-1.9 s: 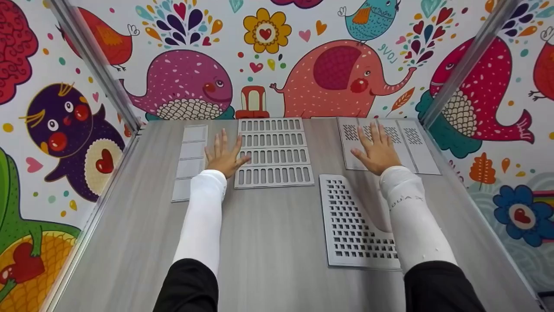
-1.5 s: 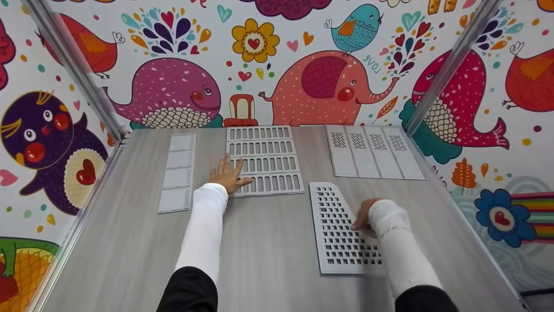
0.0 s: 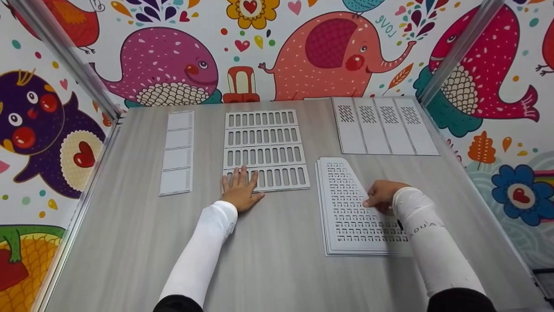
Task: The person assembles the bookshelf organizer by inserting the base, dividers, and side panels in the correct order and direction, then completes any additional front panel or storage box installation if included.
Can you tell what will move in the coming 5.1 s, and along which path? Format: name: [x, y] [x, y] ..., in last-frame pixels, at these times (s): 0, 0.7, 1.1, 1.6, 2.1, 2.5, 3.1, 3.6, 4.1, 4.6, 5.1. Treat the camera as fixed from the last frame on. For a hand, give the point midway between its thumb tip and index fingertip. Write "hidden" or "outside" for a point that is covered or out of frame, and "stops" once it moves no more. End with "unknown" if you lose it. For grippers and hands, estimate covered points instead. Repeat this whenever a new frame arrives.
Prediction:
gray slotted base panel: [265, 149] [257, 174] [258, 175] [255, 183] stops
gray L-shaped perforated divider: [357, 214] [356, 213] [356, 214] [358, 207] [362, 126] [332, 107] [316, 112] [313, 112] [311, 110] [299, 108] [298, 105]
left hand: [260, 186] [254, 205] [258, 179] [255, 191] unknown
right hand: [363, 212] [363, 212] [363, 212] [364, 199] [365, 131] [343, 112] [328, 117] [326, 115] [326, 114] [313, 112] [315, 112]

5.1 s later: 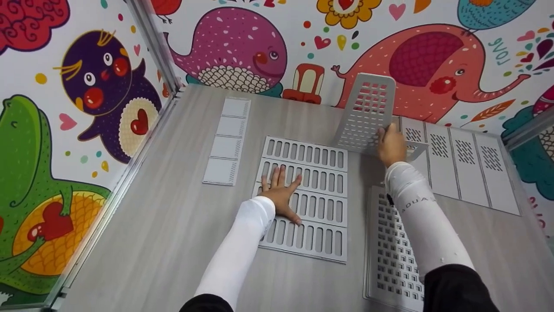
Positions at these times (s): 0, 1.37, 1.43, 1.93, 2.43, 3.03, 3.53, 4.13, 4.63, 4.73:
gray L-shaped perforated divider: [368, 121] [302, 113] [296, 114] stops
gray L-shaped perforated divider: [397, 256] [397, 256] [397, 256] [397, 256] [397, 259] [418, 230] [405, 157] [386, 156] stops
right hand: [383, 133] [317, 126] [313, 125] [325, 134] [409, 257] [427, 216] [419, 159] [399, 159] [397, 164] [397, 164]

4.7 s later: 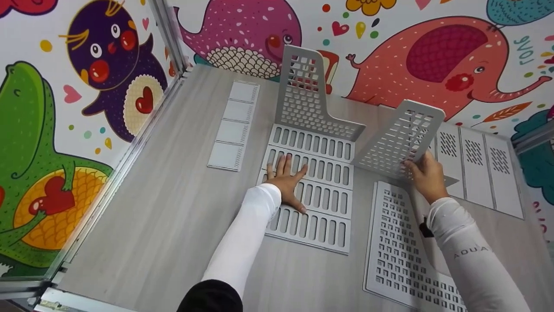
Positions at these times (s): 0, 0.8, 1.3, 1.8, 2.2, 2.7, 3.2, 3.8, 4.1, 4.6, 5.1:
gray L-shaped perforated divider: [401, 152] [397, 148] [382, 145] [361, 142] [341, 135] [312, 128] [299, 123] stops
gray L-shaped perforated divider: [399, 256] [399, 256] [399, 256] [399, 256] [399, 256] [399, 256] [399, 256] [399, 256] [406, 261] [416, 265] [415, 263]
right hand: [407, 160] [401, 160] [386, 157] [369, 153] [348, 146] [324, 139] [311, 135] [384, 198] [404, 245] stops

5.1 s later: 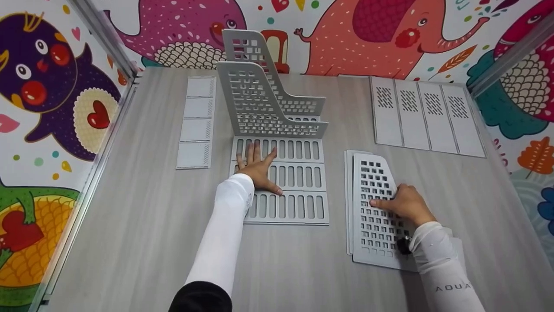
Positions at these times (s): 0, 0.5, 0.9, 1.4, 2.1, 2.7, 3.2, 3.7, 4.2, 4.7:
gray L-shaped perforated divider: [382, 218] [382, 215] [390, 214] [392, 204] [397, 203] [398, 186] [402, 189] [385, 161] [365, 149] [360, 144]
right hand: [380, 204] [378, 203] [387, 196] [398, 188] [402, 187] [415, 180] [407, 197] [389, 166] [373, 156] [368, 154]

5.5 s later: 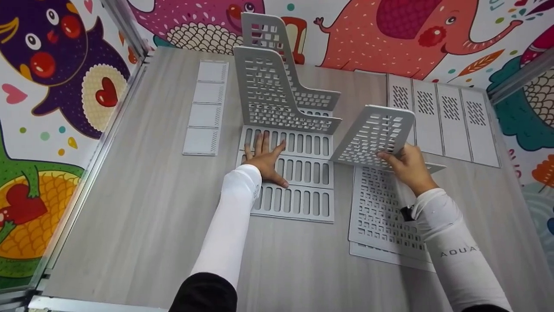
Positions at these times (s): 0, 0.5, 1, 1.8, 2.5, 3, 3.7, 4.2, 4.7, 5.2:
gray L-shaped perforated divider: [377, 144] [377, 144] [366, 138] [348, 136] [330, 134] [325, 133] [323, 130] [317, 129] [302, 125] [286, 126]
right hand: [378, 152] [378, 152] [369, 147] [350, 145] [334, 144] [329, 143] [328, 142] [322, 140] [308, 137] [294, 138]

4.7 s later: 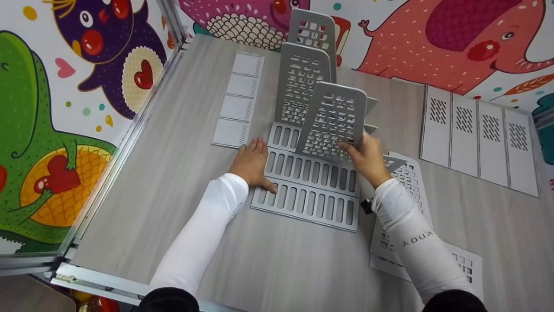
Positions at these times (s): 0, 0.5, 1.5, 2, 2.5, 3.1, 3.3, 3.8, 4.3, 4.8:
gray slotted base panel: [313, 158] [313, 158] [313, 158] [313, 158] [313, 158] [318, 155] [323, 149] [329, 126] stops
gray L-shaped perforated divider: [334, 129] [318, 128] [305, 126] [297, 125] [298, 126] [320, 87] stops
gray L-shaped perforated divider: [410, 195] [410, 195] [410, 195] [410, 195] [410, 195] [410, 224] [413, 225] [418, 228] [423, 224] [460, 163]
right hand: [340, 142] [325, 142] [311, 137] [306, 136] [320, 136] [414, 228] [413, 231] [417, 234] [422, 231] [451, 168]

